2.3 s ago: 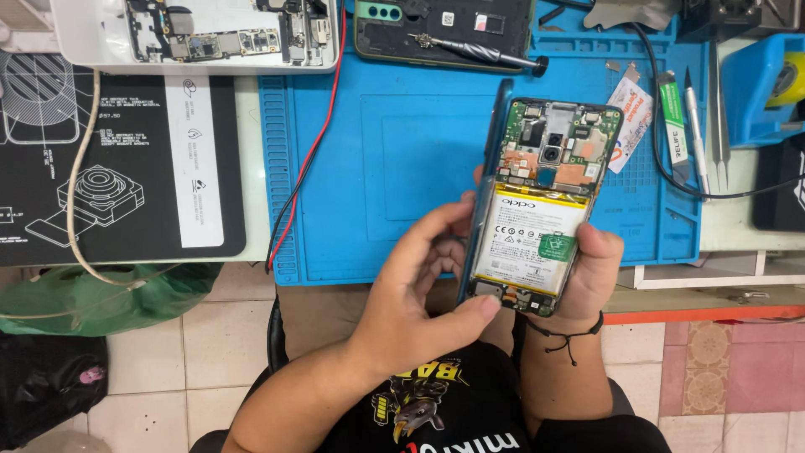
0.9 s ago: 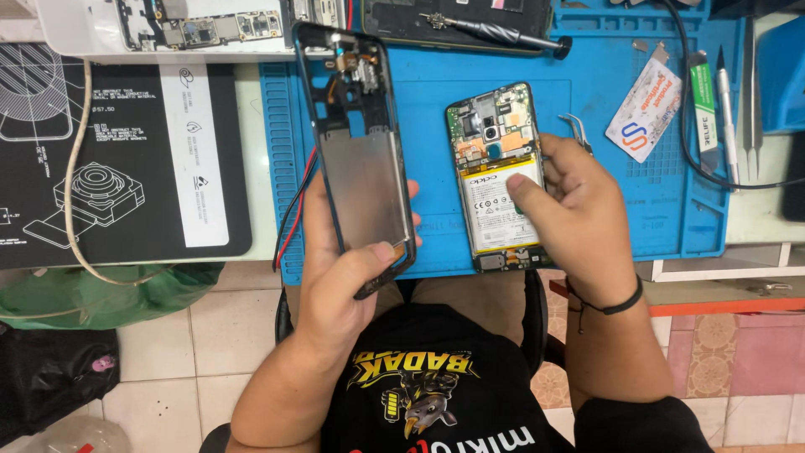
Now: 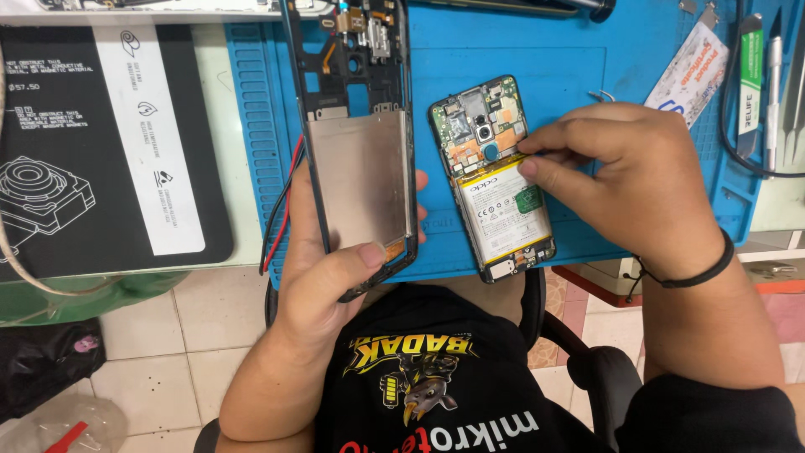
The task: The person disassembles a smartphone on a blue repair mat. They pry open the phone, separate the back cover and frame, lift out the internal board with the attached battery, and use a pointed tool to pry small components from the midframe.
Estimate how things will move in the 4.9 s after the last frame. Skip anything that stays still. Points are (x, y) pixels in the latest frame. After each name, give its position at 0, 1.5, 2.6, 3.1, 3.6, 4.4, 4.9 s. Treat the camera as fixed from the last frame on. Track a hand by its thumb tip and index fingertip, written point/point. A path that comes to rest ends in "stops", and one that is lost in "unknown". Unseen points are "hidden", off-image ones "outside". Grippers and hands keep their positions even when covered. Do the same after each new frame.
dark phone midframe with metal plate: (353, 138) (414, 105) (397, 96) (386, 97) stops
left hand: (373, 253)/(347, 132) (430, 235)/(382, 104) (422, 212)/(380, 84) (412, 216)/(369, 83) (414, 217)/(368, 86) (413, 217)/(375, 89) (408, 218)/(370, 83)
right hand: (525, 165)/(527, 143) (532, 139)/(523, 99) (525, 165)/(529, 148) (525, 167)/(529, 153) (527, 167)/(528, 152) (518, 162)/(519, 144) (517, 157)/(518, 141)

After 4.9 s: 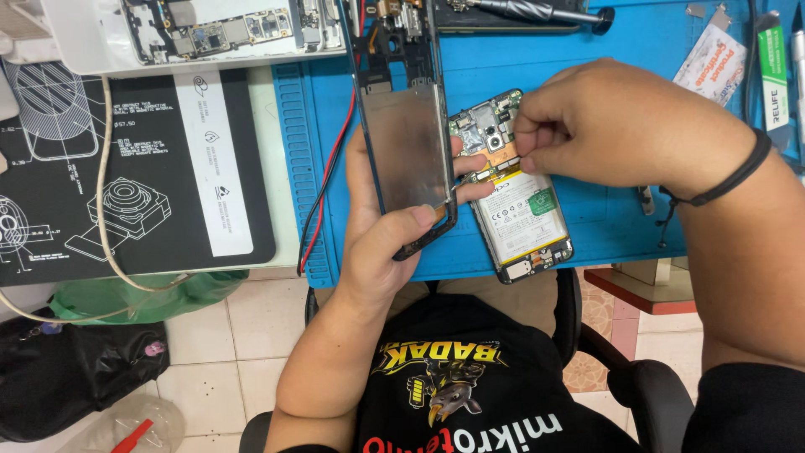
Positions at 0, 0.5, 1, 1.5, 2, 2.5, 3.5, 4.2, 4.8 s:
left hand: (422, 219)/(389, 103) (424, 218)/(391, 107) (425, 218)/(394, 107) (426, 219)/(394, 108) (429, 219)/(394, 108) (428, 222)/(394, 108) (430, 224)/(399, 118) stops
right hand: (530, 163)/(531, 148) (540, 170)/(539, 145) (532, 162)/(533, 145) (537, 166)/(529, 150) (540, 166)/(541, 148) (538, 158)/(536, 142) (545, 171)/(537, 154) (536, 164)/(532, 151) (535, 164)/(537, 146)

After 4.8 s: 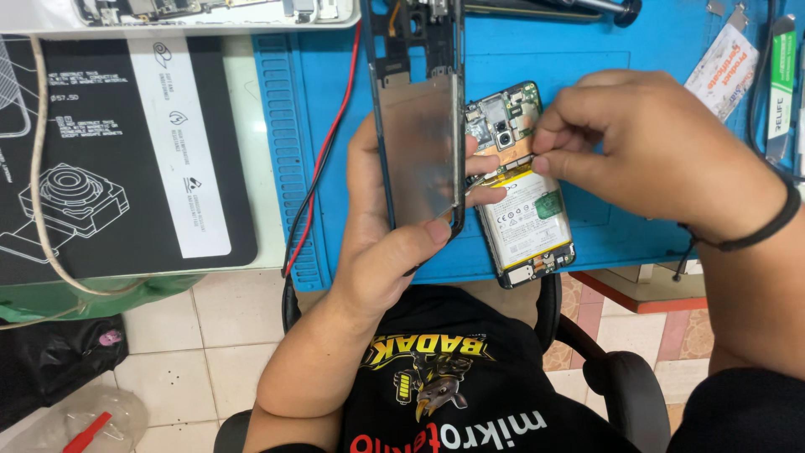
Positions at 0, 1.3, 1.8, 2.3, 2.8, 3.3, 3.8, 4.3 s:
dark phone midframe with metal plate: (415, 107) (414, 107) (412, 108) (408, 111) (408, 112) (395, 115) (389, 117) (380, 123)
left hand: (435, 231)/(403, 109) (437, 231)/(406, 107) (431, 229)/(400, 101) (430, 228)/(400, 102) (432, 231)/(397, 105) (427, 237)/(381, 106) (421, 236)/(378, 110) (404, 226)/(362, 113)
right hand: (541, 164)/(545, 144) (538, 164)/(548, 149) (540, 175)/(548, 149) (537, 172)/(543, 151) (537, 173)/(549, 148) (538, 175)/(547, 148) (537, 176)/(548, 146) (514, 206)/(525, 168)

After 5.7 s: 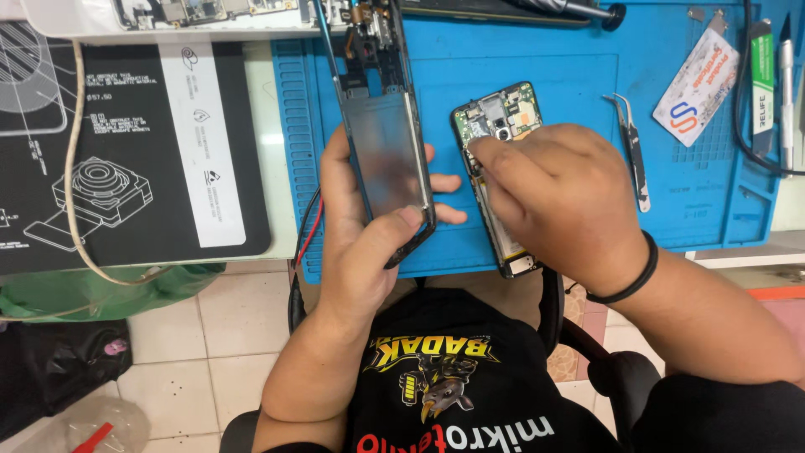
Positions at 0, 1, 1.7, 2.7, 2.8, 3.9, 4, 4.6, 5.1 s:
dark phone midframe with metal plate: (379, 120) (384, 116) (383, 124) (385, 124) (385, 123) (470, 239) (478, 286) (477, 412) (493, 415)
left hand: (409, 215)/(365, 111) (410, 217)/(368, 113) (410, 220)/(370, 118) (411, 221)/(372, 117) (414, 218)/(373, 118) (431, 358)/(456, 215) (437, 394)/(464, 240) outside/(476, 328) outside/(496, 346)
right hand: (493, 167)/(481, 145) (491, 180)/(462, 134) (491, 165)/(491, 93) (486, 182)/(465, 126) (501, 165)/(489, 131) (554, 198)/(541, 123) (551, 244)/(542, 175) (509, 366)/(558, 310) (515, 365)/(556, 320)

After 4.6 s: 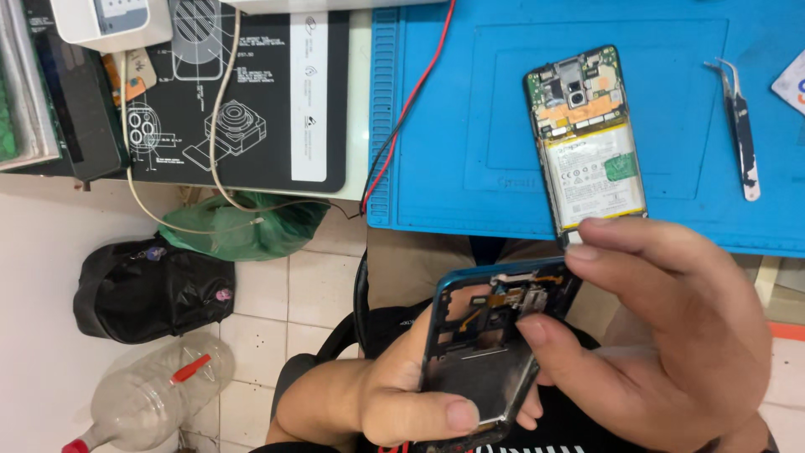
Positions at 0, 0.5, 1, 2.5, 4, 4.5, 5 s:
dark phone midframe with metal plate: (491, 352) (507, 360) (510, 362) (510, 336) (535, 336) (546, 341) (542, 340)
left hand: (461, 412)/(511, 285) (481, 432)/(530, 307) (483, 433)/(542, 310) (476, 349)/(549, 367) (508, 397)/(568, 316) (514, 406)/(563, 301) (516, 396)/(566, 318)
right hand: (533, 315)/(590, 252) (540, 315)/(588, 266) (536, 315)/(589, 274) (587, 274)/(597, 229) (562, 325)/(570, 301) (567, 340)/(574, 318) (575, 312)/(588, 289)

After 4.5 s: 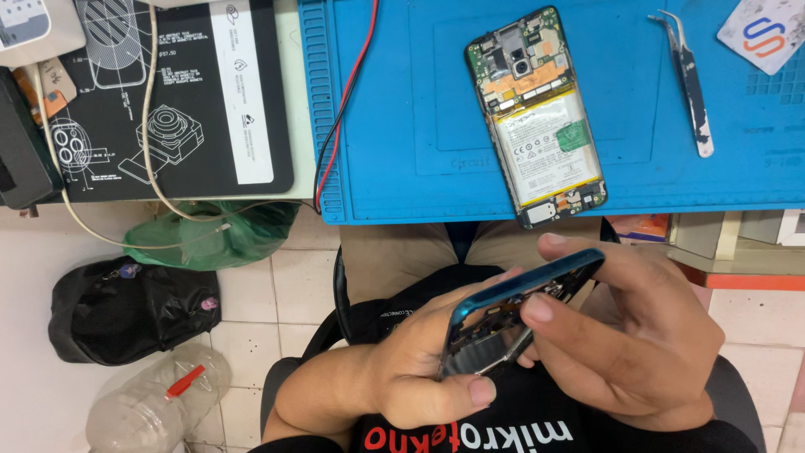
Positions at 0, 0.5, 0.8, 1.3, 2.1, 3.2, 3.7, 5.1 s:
left hand: (483, 390)/(522, 279) (482, 380)/(530, 294) (484, 375)/(534, 307) (484, 363)/(534, 284) (482, 351)/(543, 272) (494, 360)/(542, 301) (488, 354)/(549, 312) (479, 335)/(554, 308)
right hand: (531, 317)/(531, 296) (536, 288)/(541, 265) (535, 285)/(539, 261) (560, 284)/(601, 214) (545, 261)/(546, 214) (563, 272)/(546, 225) (555, 275)/(552, 189) (555, 274)/(545, 174)

